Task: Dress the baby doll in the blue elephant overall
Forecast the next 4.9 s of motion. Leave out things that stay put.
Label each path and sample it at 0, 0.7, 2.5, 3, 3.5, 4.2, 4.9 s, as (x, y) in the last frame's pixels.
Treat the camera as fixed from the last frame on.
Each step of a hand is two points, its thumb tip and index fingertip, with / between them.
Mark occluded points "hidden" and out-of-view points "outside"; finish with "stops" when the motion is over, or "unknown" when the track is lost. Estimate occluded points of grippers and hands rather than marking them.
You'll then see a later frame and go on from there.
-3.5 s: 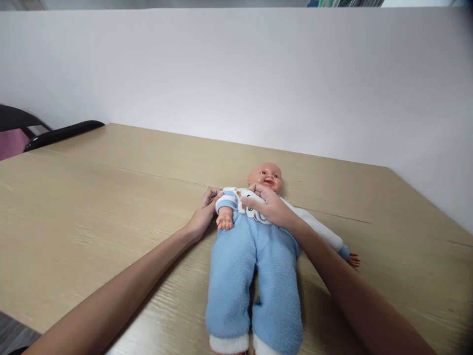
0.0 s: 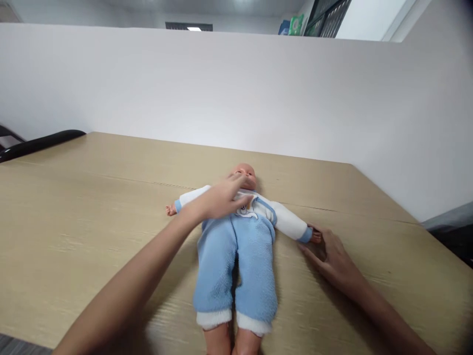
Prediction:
left hand: (251, 196)/(253, 189) (276, 214)/(276, 211) (258, 193)/(260, 190) (261, 197)/(263, 195) (260, 197)/(262, 193) (276, 211)/(274, 209) (275, 215)/(271, 213)
right hand: (302, 244)/(303, 226) (287, 208)/(290, 199) unknown

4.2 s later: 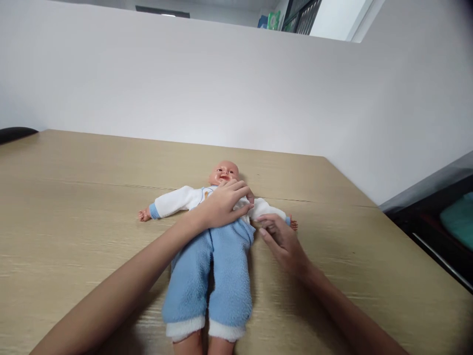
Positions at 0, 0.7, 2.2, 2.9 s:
baby doll in blue elephant overall: (213, 239) (214, 240) (215, 240) (200, 230)
left hand: (253, 205)/(251, 204) (253, 210)/(250, 208) (246, 193)/(245, 182) (190, 164)/(205, 162)
right hand: (262, 229)/(258, 221) (268, 222)/(270, 210) (250, 234)/(242, 227) (228, 197)/(218, 206)

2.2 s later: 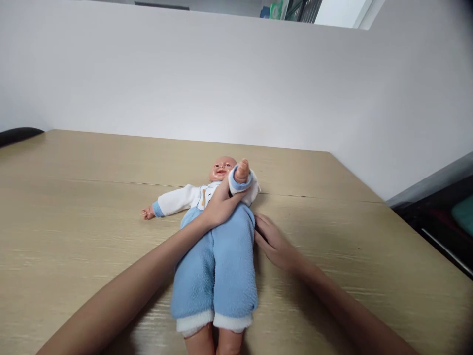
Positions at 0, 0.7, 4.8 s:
baby doll in blue elephant overall: (217, 236) (203, 226) hidden
left hand: (248, 189)/(248, 177) (192, 160)/(207, 158) unknown
right hand: (253, 229)/(245, 222) (230, 193)/(220, 202) (253, 238)/(251, 235)

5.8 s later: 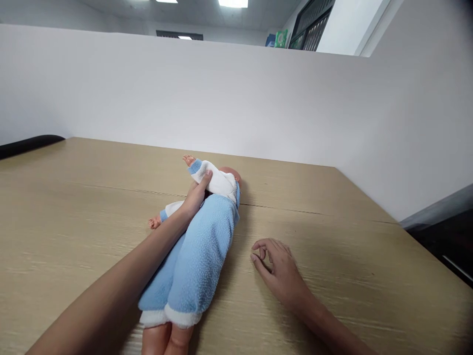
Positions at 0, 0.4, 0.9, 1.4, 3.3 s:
baby doll in blue elephant overall: (204, 232) (211, 235) (223, 242) (223, 246) (226, 243)
right hand: (256, 255)/(255, 253) (256, 255)/(254, 253) (283, 229)/(269, 217) (298, 218)/(273, 222) (260, 225)/(261, 229)

